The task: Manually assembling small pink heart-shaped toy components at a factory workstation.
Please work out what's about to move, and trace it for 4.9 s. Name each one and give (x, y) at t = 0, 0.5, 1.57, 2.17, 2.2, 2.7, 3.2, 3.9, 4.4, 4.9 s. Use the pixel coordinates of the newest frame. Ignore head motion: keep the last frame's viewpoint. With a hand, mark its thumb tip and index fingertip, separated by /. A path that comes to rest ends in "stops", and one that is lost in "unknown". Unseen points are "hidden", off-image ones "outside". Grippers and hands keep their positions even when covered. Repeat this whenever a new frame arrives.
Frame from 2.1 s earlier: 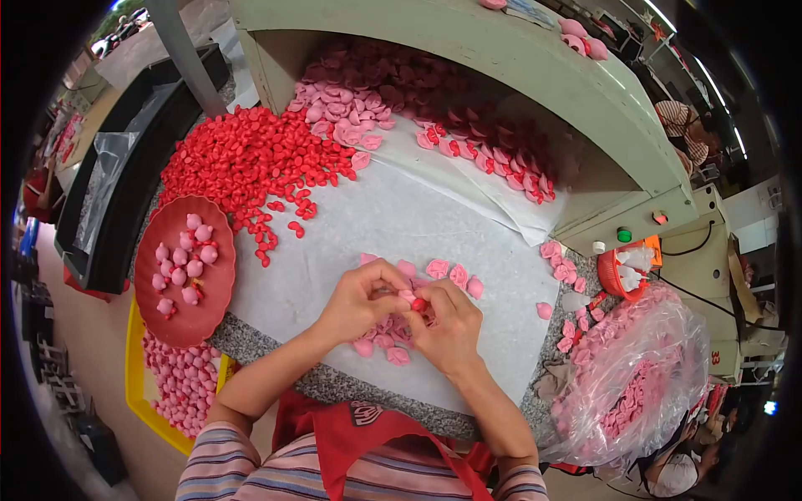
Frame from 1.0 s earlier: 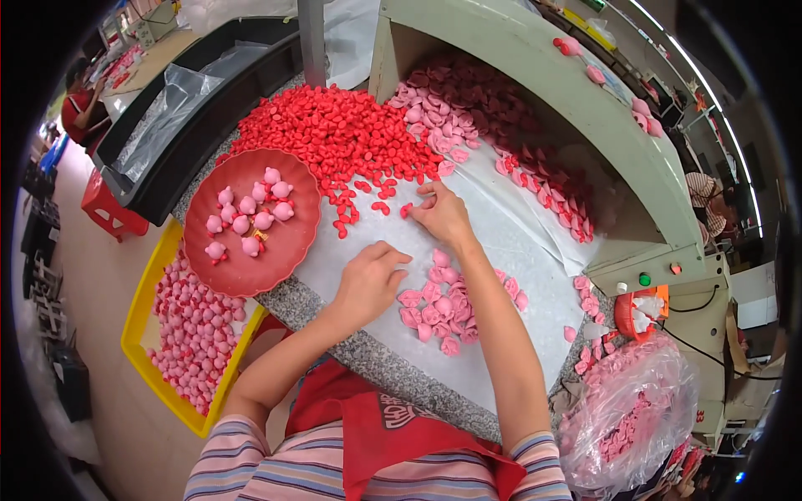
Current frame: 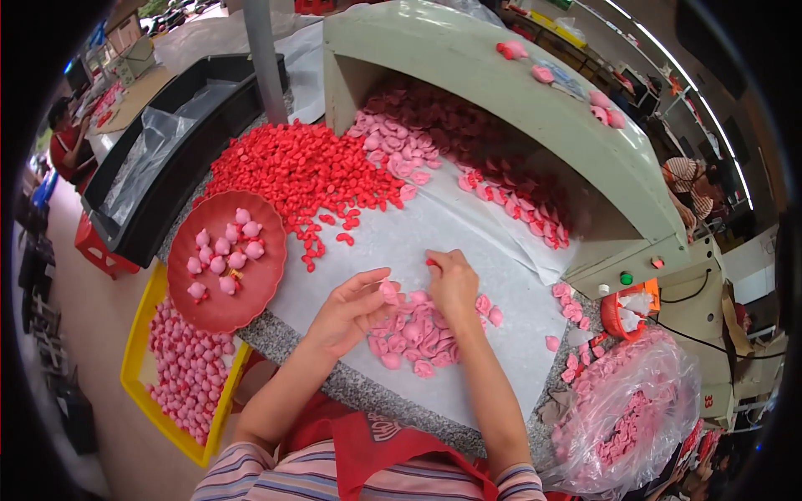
small red plastic toy piece: (431, 262) (414, 314) (434, 333) (533, 215) (538, 206) hidden hidden hidden hidden hidden
pink plastic toy shell: (388, 292) (395, 315) (421, 330) (526, 217) (531, 211) hidden hidden hidden hidden hidden
small red plastic toy piece: (345, 238) (345, 238) (345, 238) (345, 238) (345, 238) (341, 243) (447, 311) (434, 309) (442, 322) (452, 333)
pink plastic toy shell: hidden hidden hidden hidden hidden hidden hidden (413, 310) (425, 323) (434, 332)
left hand: (380, 294)/(385, 272) (397, 328)/(399, 299) (419, 333)/(422, 320) (456, 290)/(450, 266) (459, 299)/(454, 272) (350, 319)/(356, 310) (401, 311)/(408, 297) (407, 314)/(413, 301) (419, 329)/(429, 313) (427, 340)/(436, 322)
right hand: (435, 265)/(435, 249) (416, 326)/(415, 303) (423, 338)/(439, 325) (512, 222)/(525, 218) (532, 206)/(543, 202) (349, 250)/(354, 236) (455, 312)/(449, 301) (430, 321)/(436, 299) (434, 337)/(438, 315) (442, 349)/(442, 327)

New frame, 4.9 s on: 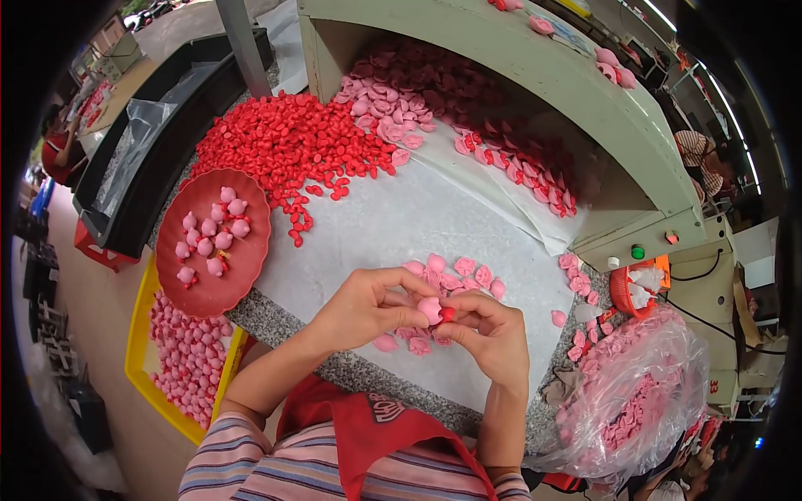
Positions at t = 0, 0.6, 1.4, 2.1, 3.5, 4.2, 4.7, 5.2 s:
small red plastic toy piece: (447, 313) (446, 318) (553, 169) hidden hidden hidden hidden hidden
small red plastic toy piece: hidden hidden hidden (380, 215) (444, 274) (449, 305) (433, 327) (430, 332)
pink plastic toy shell: hidden hidden hidden hidden hidden (415, 305) (408, 332) (412, 326)
left hand: (422, 319)/(432, 298) (429, 316)/(431, 296) (472, 229)/(473, 206) (373, 225)/(378, 205) (410, 275)/(418, 262) (413, 302)/(421, 281) (404, 344)/(413, 317) (411, 336)/(419, 314)
right hand: (439, 329)/(440, 303) (421, 331)/(441, 306) (551, 169)/(550, 164) (389, 223)/(391, 213) (449, 280)/(449, 264) (447, 312)/(452, 286) (427, 337)/(435, 312) (425, 341)/(430, 317)

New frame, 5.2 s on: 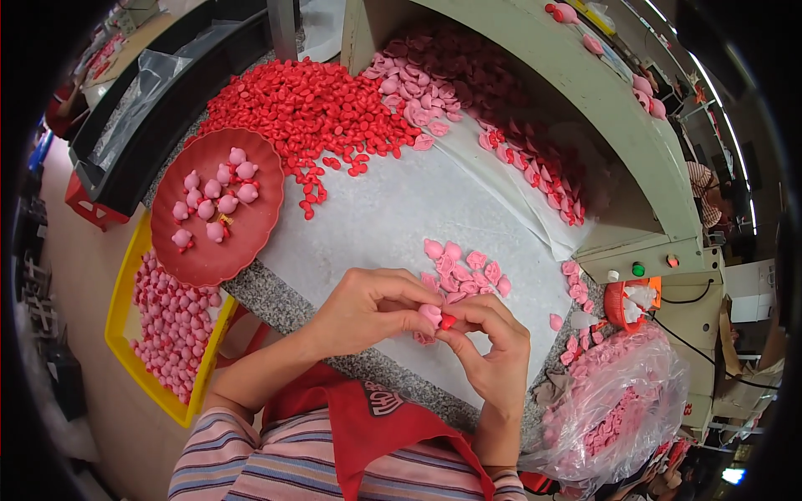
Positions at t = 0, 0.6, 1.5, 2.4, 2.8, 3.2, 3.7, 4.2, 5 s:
small red plastic toy piece: (447, 322) (448, 303) hidden hidden hidden hidden hidden hidden hidden
pink plastic toy shell: (430, 314) (433, 299) (545, 176) hidden hidden hidden hidden hidden hidden
small red plastic toy piece: hidden hidden hidden (432, 266) (433, 277) (433, 286) (462, 292) hidden hidden
pink plastic toy shell: hidden hidden hidden (411, 273) (417, 279) (417, 282) (448, 284) hidden hidden
left hand: (428, 324)/(438, 303) (432, 308)/(435, 293) (366, 267)/(374, 248) (401, 282)/(411, 260) (401, 265)/(418, 263) (413, 293)/(416, 274) (448, 288)/(447, 278) (393, 229)/(394, 205) (337, 204)/(337, 183)
right hand: (440, 331)/(450, 307) (430, 307)/(448, 295) (541, 168)/(553, 159) (431, 275)/(430, 253) (430, 289)/(432, 268) (422, 301)/(435, 279) (441, 289)/(462, 288) (571, 165)/(579, 166) (407, 151)/(417, 145)

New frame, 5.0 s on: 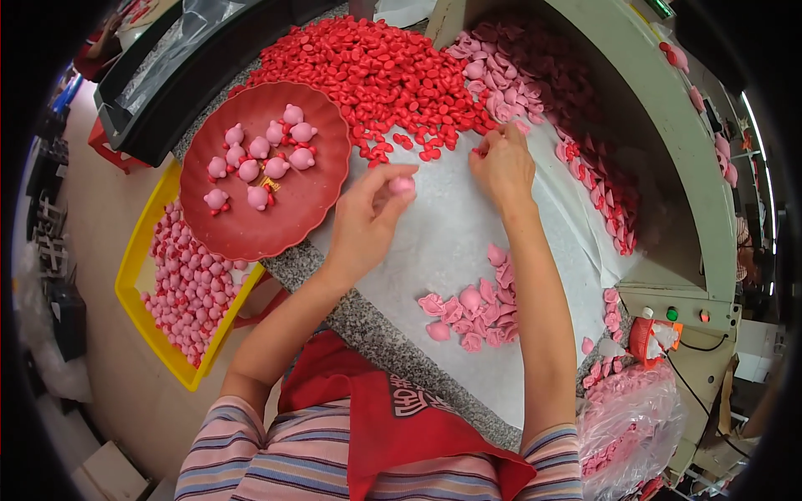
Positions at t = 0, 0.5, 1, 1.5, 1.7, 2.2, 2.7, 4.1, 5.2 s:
small red plastic toy piece: (477, 153) (510, 265) (505, 295) (524, 294) (565, 241) hidden hidden hidden hidden
pink plastic toy shell: (401, 185) (490, 267) (491, 290) (514, 287) (556, 235) hidden hidden hidden hidden
small red plastic toy piece: hidden hidden hidden hidden hidden hidden (450, 202) (487, 336) (499, 334)
pink plastic toy shell: hidden hidden hidden hidden hidden (431, 305) (431, 305) (474, 330) (491, 322)
left hand: (407, 191)/(409, 167) (485, 277)/(496, 250) (484, 299)/(500, 275) (514, 294)/(520, 277) (548, 267)/(551, 234) (355, 246)/(359, 224) (397, 303)/(408, 290) (466, 333)/(484, 317) (492, 324)/(493, 311)
right hand: (481, 145)/(492, 141) (509, 277)/(510, 253) (496, 308)/(508, 284) (510, 290)/(527, 284) (550, 240)/(562, 233) (551, 181)/(563, 167) (450, 205)/(447, 203) (483, 343)/(492, 317) (485, 334)/(506, 324)

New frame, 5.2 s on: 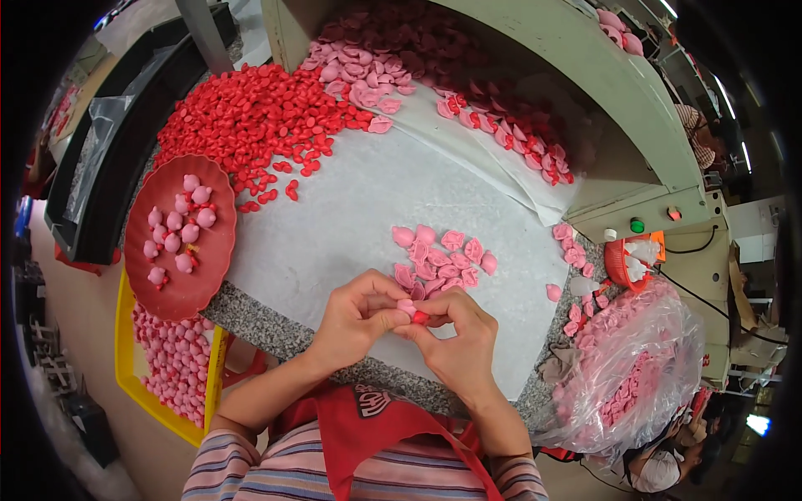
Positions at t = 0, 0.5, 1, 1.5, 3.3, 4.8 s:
pink plastic toy shell: (406, 308) (551, 151) hidden hidden hidden hidden
small red plastic toy piece: hidden hidden (364, 141) (398, 293) (405, 310) hidden
left hand: (405, 309)/(401, 297) (391, 248)/(389, 215) (341, 309)/(347, 291) (376, 311)/(381, 297) (384, 315)/(388, 296) (359, 319)/(366, 303)
right hand: (406, 321)/(423, 305) (547, 141)/(558, 133) (362, 147)/(370, 138) (397, 307)/(396, 282) (394, 325)/(403, 295) (331, 151)/(327, 139)

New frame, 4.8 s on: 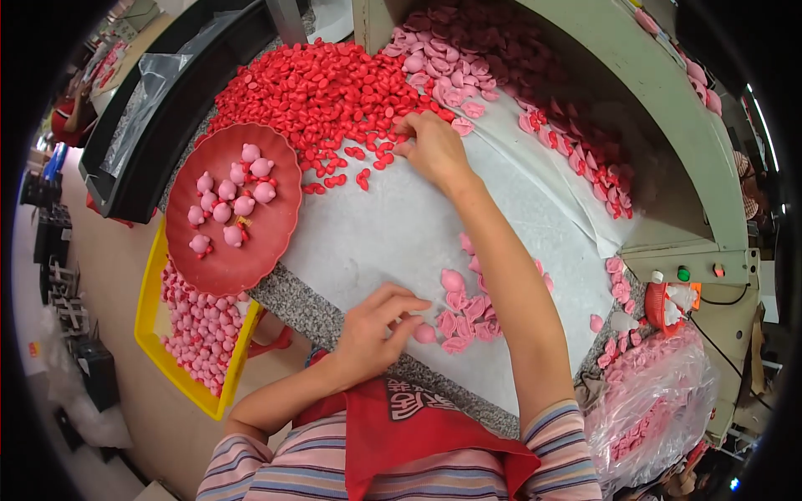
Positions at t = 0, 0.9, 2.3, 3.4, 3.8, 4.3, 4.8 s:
small red plastic toy piece: (399, 138) (432, 194) (472, 329) (578, 208) hidden hidden hidden
pink plastic toy shell: (425, 333) (391, 293) (463, 326) (570, 206) hidden hidden hidden
small red plastic toy piece: hidden hidden hidden hidden hidden (440, 164) (466, 304)
left hand: (415, 321)/(426, 307) (382, 295)/(392, 270) (454, 327)/(469, 305) (544, 253)/(536, 216) (408, 281)/(409, 256) (437, 285)/(456, 278) (445, 319)/(460, 289)
right hand: (405, 145)/(403, 132) (434, 197)/(441, 185) (466, 344)/(476, 315) (567, 207)/(577, 199) (525, 141)/(522, 124) (439, 173)/(440, 167) (478, 308)/(473, 288)

